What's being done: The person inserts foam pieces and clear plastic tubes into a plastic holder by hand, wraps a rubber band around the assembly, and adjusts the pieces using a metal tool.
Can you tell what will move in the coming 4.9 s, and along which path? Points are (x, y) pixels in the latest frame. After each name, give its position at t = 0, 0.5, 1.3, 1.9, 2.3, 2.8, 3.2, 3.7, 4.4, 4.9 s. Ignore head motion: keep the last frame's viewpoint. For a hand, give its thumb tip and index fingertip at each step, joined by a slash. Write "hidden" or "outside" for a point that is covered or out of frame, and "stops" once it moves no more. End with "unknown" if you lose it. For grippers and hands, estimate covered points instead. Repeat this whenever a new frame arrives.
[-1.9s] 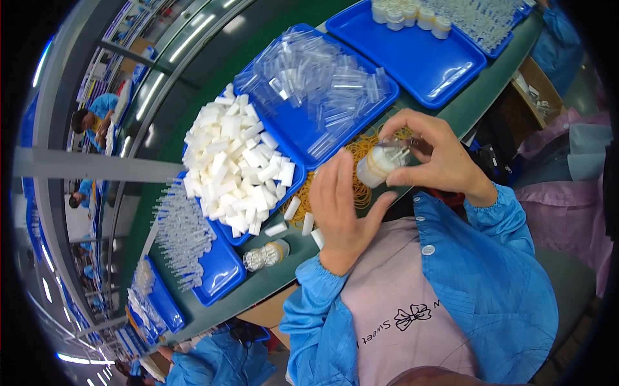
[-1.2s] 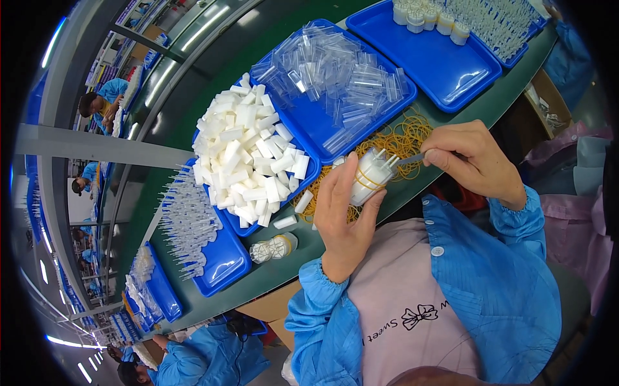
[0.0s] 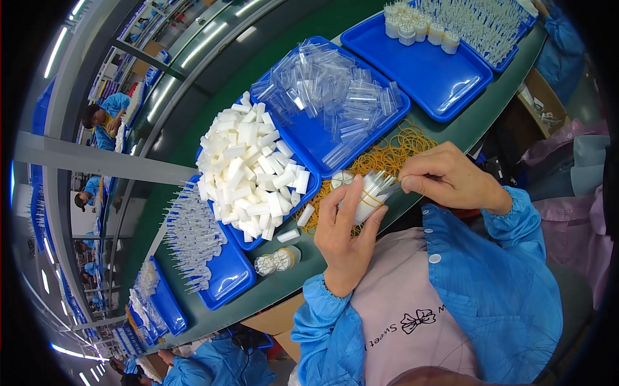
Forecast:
metal tweezers: (393, 188) (395, 186) (408, 187) (406, 185) (446, 138) (417, 177) (407, 161) (382, 184) (421, 98) (438, 47)
rubber-banded foam and tube bundle: (371, 197) (371, 199) (381, 200) (381, 198) (371, 196) (378, 201) (394, 169) (380, 181) (394, 172) (424, 79)
rubber-banded foam and tube bundle: (341, 180) (341, 180) (341, 180) (341, 180) (341, 180) (341, 180) (341, 180) (347, 191) (364, 179) (401, 63)
left hand: (381, 208)/(359, 178) (381, 209)/(357, 181) (388, 213)/(371, 180) (390, 213)/(374, 178) (380, 208)/(363, 183) (379, 212)/(353, 188) (358, 207)/(314, 179) (356, 205)/(333, 184) (370, 192)/(350, 167) (328, 233)/(306, 212)
right hand: (405, 187)/(410, 186) (405, 185)/(407, 181) (423, 181)/(429, 179) (420, 179)/(422, 177) (434, 179)/(415, 145) (401, 214)/(382, 173) (404, 178)/(383, 146) (381, 196)/(366, 173) (382, 185)/(364, 156) (415, 70)/(408, 49)

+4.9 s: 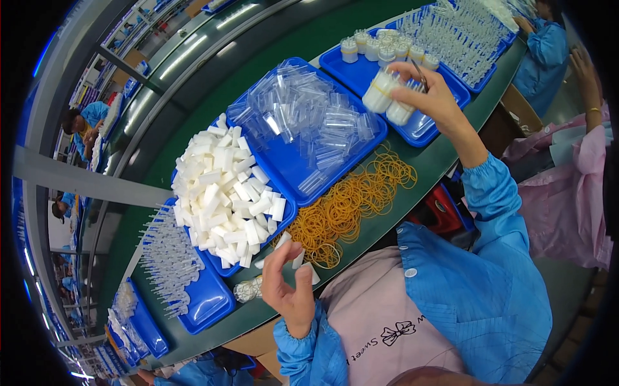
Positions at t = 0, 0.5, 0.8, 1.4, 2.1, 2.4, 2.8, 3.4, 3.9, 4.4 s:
metal tweezers: (419, 73) (411, 53) (407, 46) (362, 171) (343, 218) (339, 212) (347, 209) (345, 210) (346, 198) (359, 213)
rubber-banded foam and tube bundle: (402, 106) (397, 124) (404, 63) stops
rubber-banded foam and tube bundle: (381, 91) (309, 239) (311, 230) (316, 223) (323, 231) (323, 229) (321, 229) (325, 227) (323, 227) (336, 230)
left hand: (306, 264)/(283, 242) (336, 247)/(303, 219) (323, 244)/(306, 214) (334, 232)/(300, 201) (341, 241)/(311, 211) (339, 241)/(312, 210) (336, 240)/(308, 207) (338, 239)/(313, 207) (338, 238)/(309, 206) (345, 243)/(322, 212)
right hand: (394, 97)/(388, 74) (394, 124)/(394, 102) (398, 64)/(404, 48) (379, 158)/(375, 157) (355, 207)/(352, 202) (354, 206)/(351, 198) (357, 195)/(355, 191) (357, 201)/(355, 197) (359, 188)/(357, 183) (369, 202)/(368, 198)

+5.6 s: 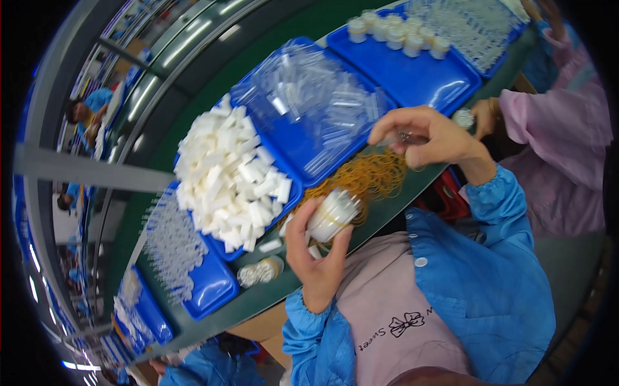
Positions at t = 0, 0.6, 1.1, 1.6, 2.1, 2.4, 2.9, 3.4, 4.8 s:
metal tweezers: (402, 139) (440, 45) (443, 36) (463, 60) (487, 93) (502, 120) (422, 197) (403, 189) (395, 188)
rubber-banded foam and tube bundle: (332, 216) (415, 51) (428, 51) stops
rubber-banded foam and tube bundle: (462, 120) (462, 120) (462, 120) (462, 120) (468, 114) (483, 127) (395, 217) (384, 209) (362, 206)
left hand: (350, 229)/(316, 206) (361, 234)/(334, 208) (351, 232)/(333, 211) (349, 232)/(336, 212) (352, 231)/(335, 213) (361, 234)/(346, 214) (408, 230)/(371, 187) (394, 225)/(368, 183) (330, 200)/(372, 191)
right hand: (398, 175)/(376, 150) (424, 59)/(422, 35) (435, 42)/(437, 24) (477, 122)/(472, 97) (467, 126)/(468, 101) (484, 139)/(487, 110) (407, 244)/(407, 185) (420, 208)/(400, 165) (412, 187)/(411, 179)

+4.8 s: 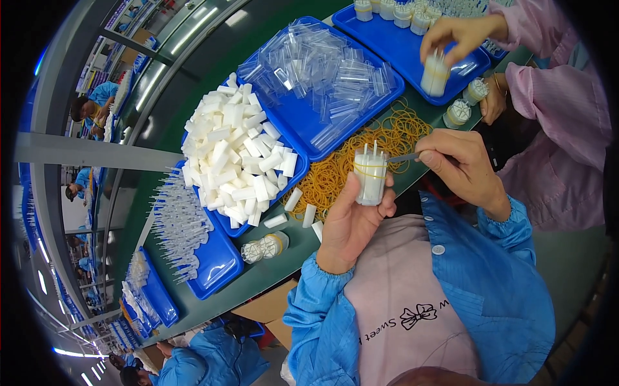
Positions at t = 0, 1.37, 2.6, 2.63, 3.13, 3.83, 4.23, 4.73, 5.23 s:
metal tweezers: (403, 158) (401, 154) (398, 164) (399, 165) (408, 174) (427, 168) (411, 152) (398, 142) (403, 171)
rubber-banded foam and tube bundle: (369, 177) (376, 175) (378, 185) (379, 185) (387, 190) (391, 190) (378, 186) (361, 186) (365, 191)
left hand: (337, 170)/(380, 162) (358, 173)/(377, 152) (363, 177)/(384, 162) (363, 178)/(384, 162) (375, 178)/(389, 169) (382, 180)/(397, 172) (351, 173)/(384, 165) (336, 169)/(374, 156) (354, 177)/(380, 162)
right hand: (421, 157)/(420, 149) (418, 153)/(416, 146) (411, 155)/(417, 156) (411, 157)/(417, 158) (419, 169)/(426, 164) (444, 159)/(441, 151) (432, 148)/(435, 142) (418, 151)/(411, 135) (391, 200)/(354, 142)

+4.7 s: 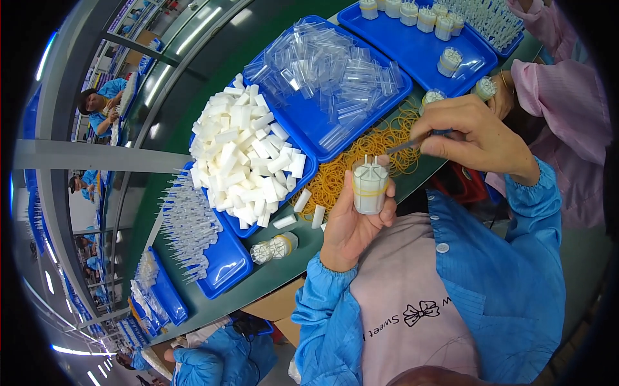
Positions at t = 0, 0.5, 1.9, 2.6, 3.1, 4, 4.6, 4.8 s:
metal tweezers: (406, 145) (411, 174) (379, 179) (374, 176) (369, 175) (432, 155) (420, 196) (416, 203)
rubber-banded foam and tube bundle: (369, 187) (373, 192) (379, 175) (379, 175) (376, 176) (366, 176) (368, 180) (366, 181)
left hand: (344, 170)/(382, 158) (363, 178)/(388, 163) (343, 171)/(382, 157) (356, 176)/(377, 159) (359, 176)/(379, 160) (371, 188)/(351, 151) (386, 193)/(350, 152) (388, 192)/(350, 153)
right hand: (426, 154)/(419, 138) (399, 203)/(362, 145) (390, 201)/(368, 152) (385, 201)/(370, 148) (387, 203)/(365, 150) (398, 170)/(390, 149) (391, 185)/(382, 161) (391, 182)/(377, 163)

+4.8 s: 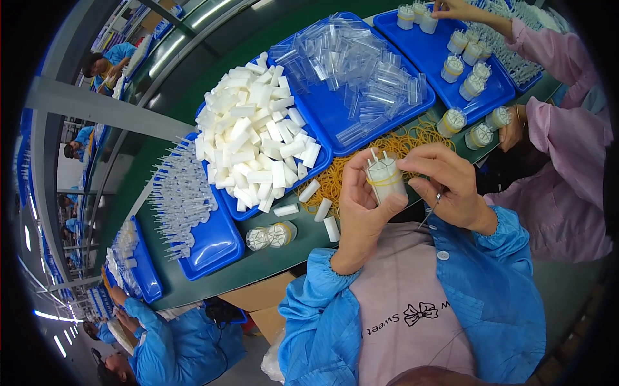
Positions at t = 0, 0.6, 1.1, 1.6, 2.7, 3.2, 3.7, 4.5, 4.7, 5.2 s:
metal tweezers: (431, 209) (433, 212) (430, 143) (401, 169) (397, 164) (403, 152) (400, 166) (416, 163) (413, 168) (431, 134)
rubber-banded foam and tube bundle: (386, 180) (384, 180) (369, 172) (376, 179) (373, 175) (369, 177) (377, 181) (389, 188) (390, 188) (369, 183)
left hand: (408, 195)/(371, 151) (406, 197)/(373, 152) (373, 179)/(361, 147) (381, 188)/(366, 147) (380, 185)/(364, 145) (379, 187)/(364, 147) (383, 192)/(372, 150) (397, 200)/(387, 158) (400, 201)/(390, 158) (377, 195)/(360, 149)
right hand: (409, 186)/(402, 165) (411, 182)/(401, 168) (441, 155)/(436, 136) (418, 157)/(417, 151) (414, 161)/(420, 157) (424, 148)/(427, 145) (415, 158)/(419, 160) (433, 156)/(442, 152) (430, 161)/(432, 159) (439, 170)/(413, 130)

